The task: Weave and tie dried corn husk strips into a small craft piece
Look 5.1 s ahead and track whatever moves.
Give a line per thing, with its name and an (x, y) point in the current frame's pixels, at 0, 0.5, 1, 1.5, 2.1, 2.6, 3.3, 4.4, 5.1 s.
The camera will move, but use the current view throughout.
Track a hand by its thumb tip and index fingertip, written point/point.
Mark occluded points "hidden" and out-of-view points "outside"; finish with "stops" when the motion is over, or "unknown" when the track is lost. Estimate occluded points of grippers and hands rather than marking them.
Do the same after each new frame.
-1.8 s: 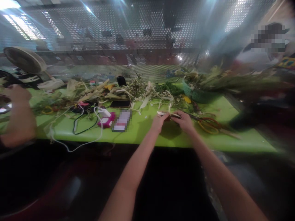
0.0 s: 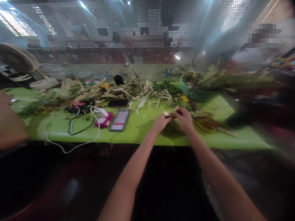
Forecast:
left hand: (174, 117)/(175, 117) (167, 111)/(169, 111) (167, 112)/(166, 113) (169, 112)/(170, 111) (171, 115)/(171, 114) (173, 117)/(174, 117) (174, 117)/(174, 117) (167, 116)/(169, 115) (173, 116)/(172, 114)
right hand: (172, 112)/(174, 113) (170, 113)/(172, 114) (168, 117)/(168, 115) (169, 115)/(170, 114) (173, 112)/(173, 112) (172, 113)/(173, 114) (171, 112)/(173, 112) (167, 117)/(167, 117) (175, 111)/(177, 112)

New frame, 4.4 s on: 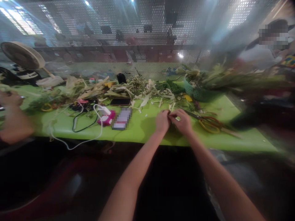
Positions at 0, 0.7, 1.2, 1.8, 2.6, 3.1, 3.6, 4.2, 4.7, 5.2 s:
left hand: (170, 115)/(172, 114) (176, 115)/(175, 113) (170, 112)/(168, 113) (175, 114)/(174, 114) (170, 114)/(170, 117) (176, 119)/(175, 120) (175, 116)/(177, 117) (174, 119)/(173, 121) stops
right hand: (170, 116)/(170, 117) (178, 111)/(180, 112) (175, 114)/(174, 110) (176, 112)/(177, 114) (175, 114)/(173, 112) (174, 115)/(179, 112) (176, 112)/(176, 111) (175, 116)/(176, 117) (176, 115)/(177, 118) (176, 116)/(173, 118)

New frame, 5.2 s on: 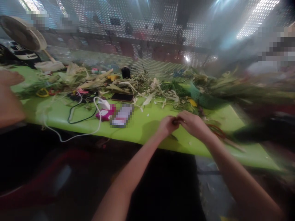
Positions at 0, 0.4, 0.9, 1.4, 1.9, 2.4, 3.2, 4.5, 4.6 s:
small woven corn husk craft piece: (176, 121) (176, 121) (176, 119) (174, 117) (167, 118) (168, 116) (171, 117) (177, 118) (175, 117)
left hand: (177, 124)/(176, 126) (177, 124)/(177, 126) (180, 123)/(178, 124) (178, 119)/(177, 120) (170, 111)/(170, 111) (172, 112)/(171, 113) (173, 112)/(171, 117) (181, 121)/(181, 119) (180, 120)/(179, 120)
right hand: (180, 121)/(177, 122) (180, 121)/(177, 123) (179, 120)/(177, 115) (180, 118)/(176, 114) (170, 120)/(169, 119) (169, 118)/(169, 120) (173, 116)/(174, 120) (182, 114)/(183, 117) (182, 114)/(184, 111)

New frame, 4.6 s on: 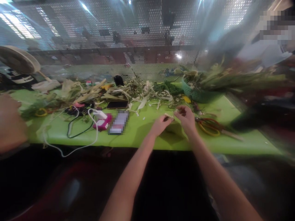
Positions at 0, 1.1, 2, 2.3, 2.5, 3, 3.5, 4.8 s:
small woven corn husk craft piece: (170, 117) (165, 110) (165, 101) (166, 101) (165, 101) (168, 102) (169, 103) (170, 104)
left hand: (174, 119)/(174, 119) (163, 104)/(167, 107) (165, 100)/(167, 105) unknown
right hand: (175, 112)/(177, 109) (171, 106)/(171, 106) (170, 105)/(170, 100) (168, 105)/(166, 104) (168, 104)/(166, 105) (172, 101)/(173, 101) (173, 100)/(174, 102) (173, 101)/(174, 104)

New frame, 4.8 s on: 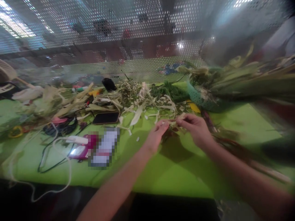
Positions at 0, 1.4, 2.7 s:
left hand: (169, 122)/(173, 123) (169, 124)/(169, 127) (174, 127)/(175, 129)

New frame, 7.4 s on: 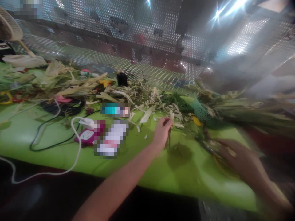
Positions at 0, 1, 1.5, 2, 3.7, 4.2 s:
small woven corn husk craft piece: (172, 121) (170, 121) (173, 122) (171, 123) (177, 145) (177, 145)
yellow-handled scissors: (213, 150) (220, 155) stops
wide pale corn husk: (147, 115) (147, 115) (147, 115) (147, 115) (158, 104) (178, 106)
left hand: (173, 120)/(173, 123) (171, 119)/(170, 121) (174, 120)/(172, 123) (173, 123)/(173, 126) (154, 110)/(152, 111) (178, 112)/(173, 114)
right hand: (215, 144)/(210, 138) (169, 135)/(168, 136) (167, 159)/(164, 159) (191, 130)/(190, 133) (179, 114)/(177, 113) (179, 116)/(179, 118)

